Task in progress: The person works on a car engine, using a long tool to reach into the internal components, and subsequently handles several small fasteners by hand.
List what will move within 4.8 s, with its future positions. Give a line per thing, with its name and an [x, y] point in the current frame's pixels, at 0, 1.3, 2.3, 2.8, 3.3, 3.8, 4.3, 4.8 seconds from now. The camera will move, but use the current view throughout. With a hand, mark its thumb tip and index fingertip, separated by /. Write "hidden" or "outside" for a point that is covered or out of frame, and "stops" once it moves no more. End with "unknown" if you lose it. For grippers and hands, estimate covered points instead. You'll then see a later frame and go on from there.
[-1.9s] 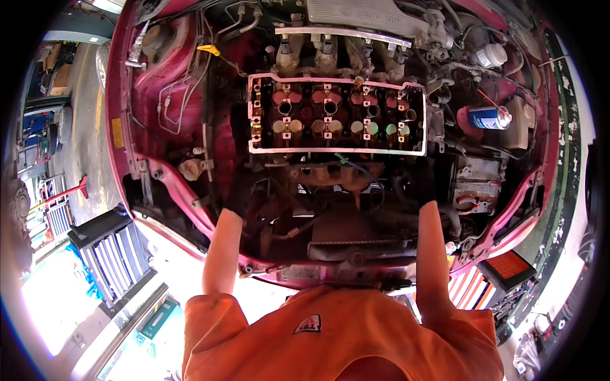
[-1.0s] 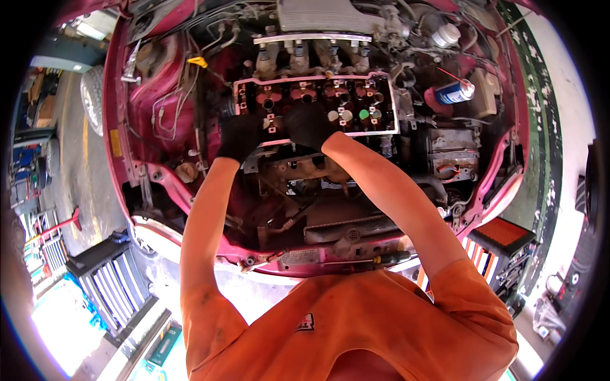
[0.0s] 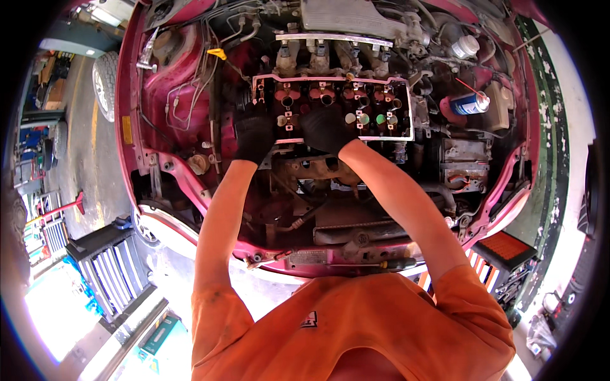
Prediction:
slim metal rod tool: hidden hidden hidden hidden hidden [282, 141] [219, 128] [184, 90]
left hand: [272, 122]/[267, 112] [274, 120]/[269, 109] [247, 146]/[246, 143] [258, 152]/[257, 147] [260, 147]/[255, 136] [267, 138]/[265, 122] [239, 129]/[247, 115] [203, 97]/[213, 90]
right hand: [309, 131]/[309, 129] [280, 124]/[275, 111] [282, 126]/[278, 120] [286, 126]/[284, 120] [299, 119]/[296, 113] [301, 118]/[295, 120] [252, 133]/[254, 125] [287, 86]/[292, 82]

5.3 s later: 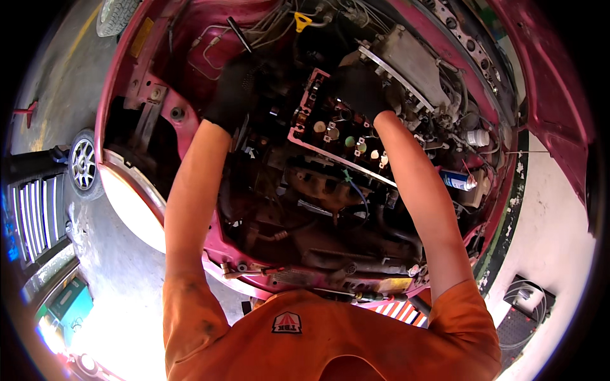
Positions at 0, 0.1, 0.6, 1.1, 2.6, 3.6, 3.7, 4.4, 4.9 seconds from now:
slim metal rod tool: [242, 38] [243, 40] [236, 41] [243, 52] [242, 42] stops
left hand: [260, 56]/[274, 61] [262, 59]/[276, 61] [256, 55]/[265, 60] [251, 52]/[261, 61] [261, 61]/[270, 64] [266, 56]/[278, 65] stops
right hand: [330, 86]/[335, 83] [328, 86]/[331, 81] [331, 81]/[330, 73] [322, 90]/[322, 83] [327, 88]/[326, 83] [327, 102]/[332, 101] [328, 114]/[331, 112] [323, 115]/[327, 113] [326, 109]/[330, 98]

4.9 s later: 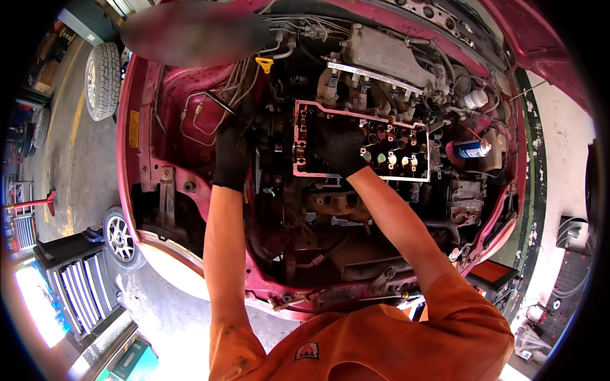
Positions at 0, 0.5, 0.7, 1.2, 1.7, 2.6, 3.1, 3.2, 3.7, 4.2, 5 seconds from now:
slim metal rod tool: [223, 105] [224, 102] [224, 102] [226, 101] [228, 100] [353, 204] [396, 263] [388, 250] hidden hidden hidden
left hand: [245, 111]/[257, 115] [247, 109]/[259, 113] [249, 108]/[260, 113] [250, 107]/[258, 109] [253, 110]/[259, 108] [384, 225]/[380, 212] [396, 274]/[400, 265] [374, 269]/[378, 258] [307, 234]/[305, 225] [277, 113]/[279, 118] [277, 113]/[280, 121]
right hand: [318, 133]/[319, 122] [318, 116]/[320, 108] [319, 113]/[320, 104] [316, 115]/[318, 109] [318, 115]/[315, 108] [386, 229]/[388, 217] [430, 263]/[425, 254] [422, 261]/[415, 251] [346, 156]/[346, 152] [342, 154]/[343, 147] [355, 161]/[357, 158]

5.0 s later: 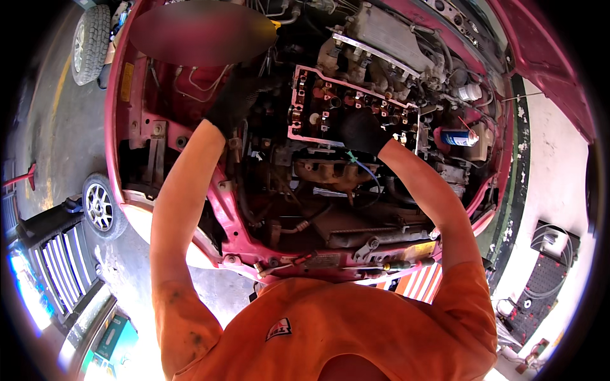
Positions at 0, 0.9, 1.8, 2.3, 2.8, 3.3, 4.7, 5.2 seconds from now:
right hand: [346, 132]/[347, 130] [340, 128]/[335, 118] [342, 128]/[338, 120] [347, 137]/[345, 130] [341, 130]/[340, 126] [341, 128]/[339, 126] [340, 131]/[337, 127] [341, 129]/[333, 119]

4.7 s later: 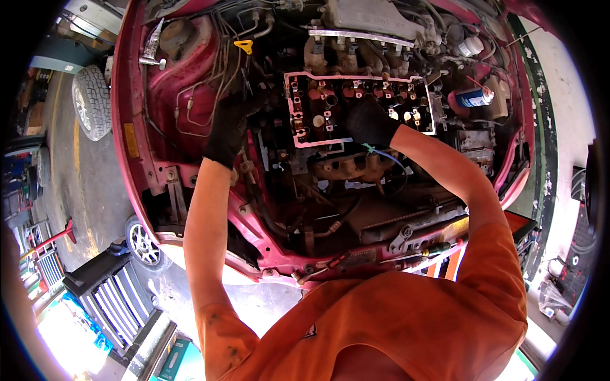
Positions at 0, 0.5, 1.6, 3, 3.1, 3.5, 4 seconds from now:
left hand: [261, 95]/[266, 97] [262, 97]/[262, 98] [384, 300]/[383, 293] [199, 301]/[203, 298] [190, 290]/[193, 286] [100, 262]/[100, 259] [101, 251]/[103, 249]
right hand: [351, 124]/[347, 120] [351, 121]/[341, 113] [387, 300]/[385, 290] [76, 224]/[79, 222] [73, 210]/[75, 207] [61, 207]/[63, 205] [72, 308]/[74, 307]

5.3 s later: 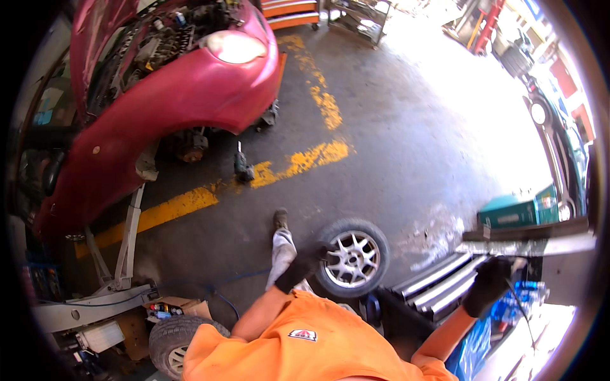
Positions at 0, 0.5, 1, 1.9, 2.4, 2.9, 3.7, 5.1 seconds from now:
flexible pickup tool with red handle: [516, 297] [296, 51] outside outside [199, 12] [196, 8] stops
left hand: [327, 258]/[333, 247] [251, 63]/[267, 67] [270, 5]/[279, 7] [233, 16]/[234, 19] [213, 24]/[210, 26] [208, 32]/[205, 34] [190, 47]/[187, 49] [184, 39]/[184, 42]
right hand: [500, 270]/[499, 268] [306, 78]/[302, 79] [313, 18]/[312, 18] [206, 3]/[203, 5] [193, 32]/[191, 34] [191, 25]/[188, 28] [189, 19]/[186, 21] [191, 24]/[189, 27]

